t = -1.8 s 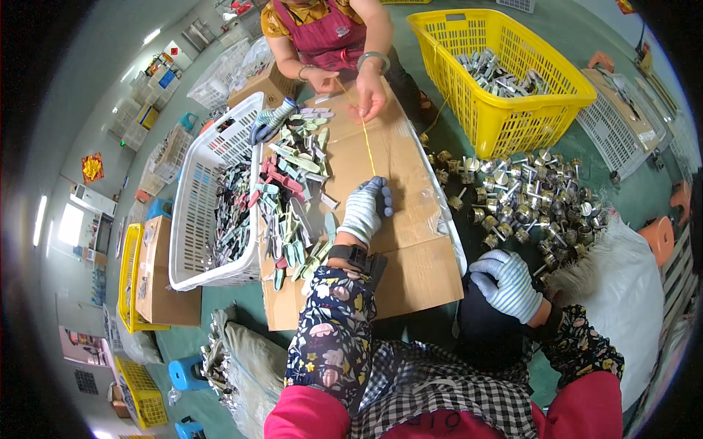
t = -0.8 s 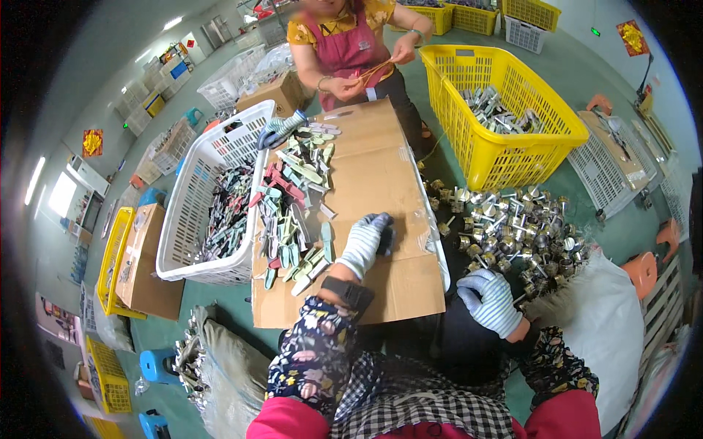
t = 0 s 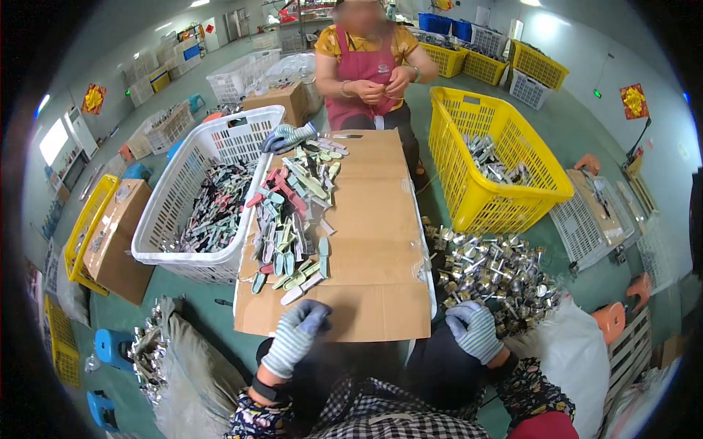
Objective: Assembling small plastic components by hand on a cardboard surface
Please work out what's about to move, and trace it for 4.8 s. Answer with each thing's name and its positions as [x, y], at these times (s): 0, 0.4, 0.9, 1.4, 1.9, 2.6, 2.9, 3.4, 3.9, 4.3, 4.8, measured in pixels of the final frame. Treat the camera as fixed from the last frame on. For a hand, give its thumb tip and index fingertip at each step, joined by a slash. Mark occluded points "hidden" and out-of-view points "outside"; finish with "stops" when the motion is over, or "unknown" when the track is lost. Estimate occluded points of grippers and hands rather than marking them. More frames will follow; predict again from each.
left hand: [323, 309]/[328, 312] [274, 326]/[279, 331] [272, 328]/[276, 333] [273, 326]/[277, 331] [274, 326]/[277, 330] [361, 365]/[365, 308] [361, 360]/[370, 303] [371, 354]/[381, 300] [372, 350]/[384, 299] [370, 348]/[393, 303] [382, 348]/[395, 303]
right hand: [450, 318]/[452, 313] [450, 319]/[452, 314] [450, 320]/[451, 314] [451, 319]/[452, 312] [452, 318]/[454, 312] [462, 320]/[463, 313] [452, 358]/[456, 350] [434, 363]/[434, 361] [424, 350]/[423, 347] [422, 343]/[421, 338] [415, 341]/[414, 334]

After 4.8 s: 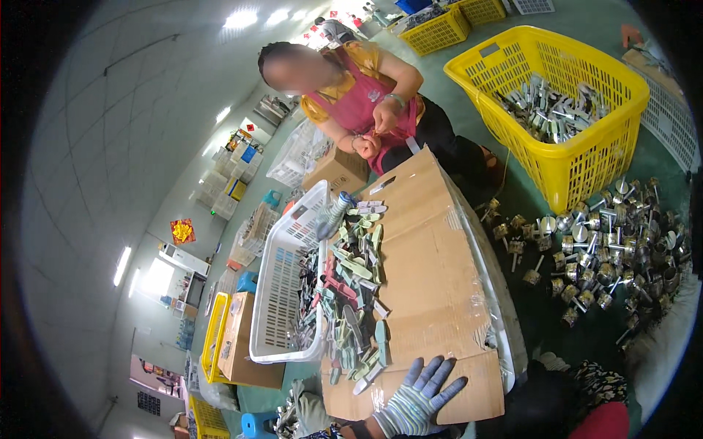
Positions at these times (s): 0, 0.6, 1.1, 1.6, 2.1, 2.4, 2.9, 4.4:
handful of stemmed metal parts: [502, 222] [502, 222] [492, 218] [494, 209] [516, 229] [534, 258] [596, 286] hidden
left hand: [457, 423]/[467, 376] [447, 437]/[464, 389] [443, 422]/[455, 400] [446, 420]/[441, 412] [436, 428]/[440, 411] [439, 419]/[455, 399] [452, 424]/[466, 379] outside/[358, 431]
right hand: [545, 361]/[544, 352] [548, 330]/[546, 317] [497, 234]/[497, 210] [486, 230]/[482, 209] [507, 248]/[513, 241] [529, 287]/[531, 280] [597, 300]/[610, 273] outside/[509, 430]

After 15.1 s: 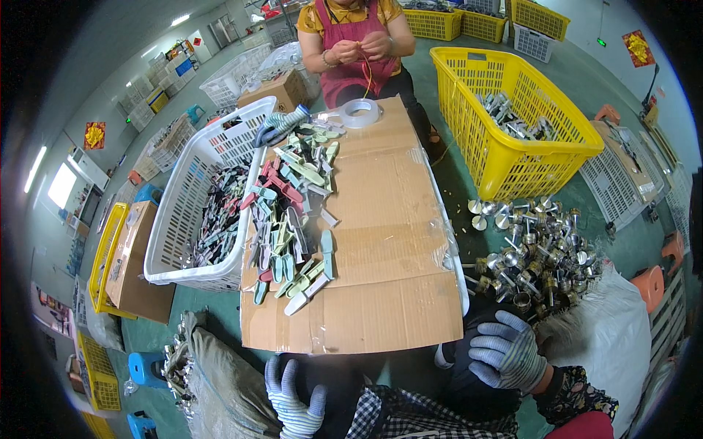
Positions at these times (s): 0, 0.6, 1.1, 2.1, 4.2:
left hand: [324, 389]/[294, 364] [312, 385]/[285, 359] [381, 381]/[378, 328] [397, 375]/[399, 325] [315, 362]/[294, 351]
right hand: [473, 366]/[477, 356] [465, 363]/[467, 349] [535, 285]/[556, 261] [505, 288]/[509, 283] [504, 306]/[496, 294]

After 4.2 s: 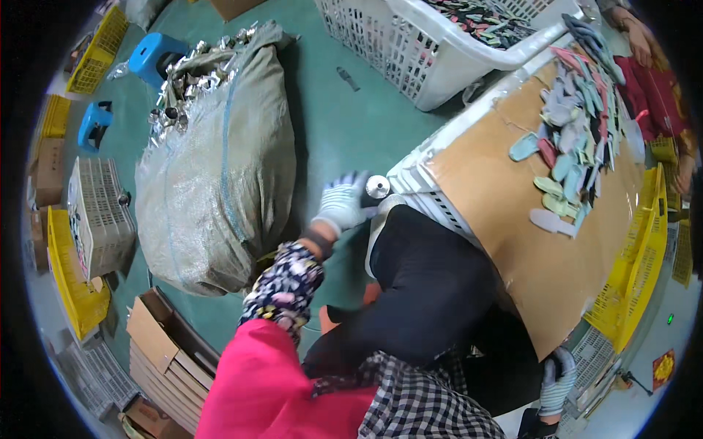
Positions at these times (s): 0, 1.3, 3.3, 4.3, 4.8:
white plastic basket of clips: [450, 38] [450, 38] [450, 38] [450, 38] outside
black plastic clip piece: [347, 78] hidden [409, 115] [525, 171] [525, 171]
round metal part with stem: [378, 187] [527, 437] hidden hidden hidden
left hand: [376, 210]/[363, 174] [515, 435]/[545, 421] [416, 147]/[419, 124] [567, 25]/[540, 33] [504, 53]/[471, 51]
right hand: [550, 363]/[557, 351] [514, 415]/[516, 387] [540, 381]/[546, 370] [525, 379]/[558, 372] [538, 380]/[567, 370]

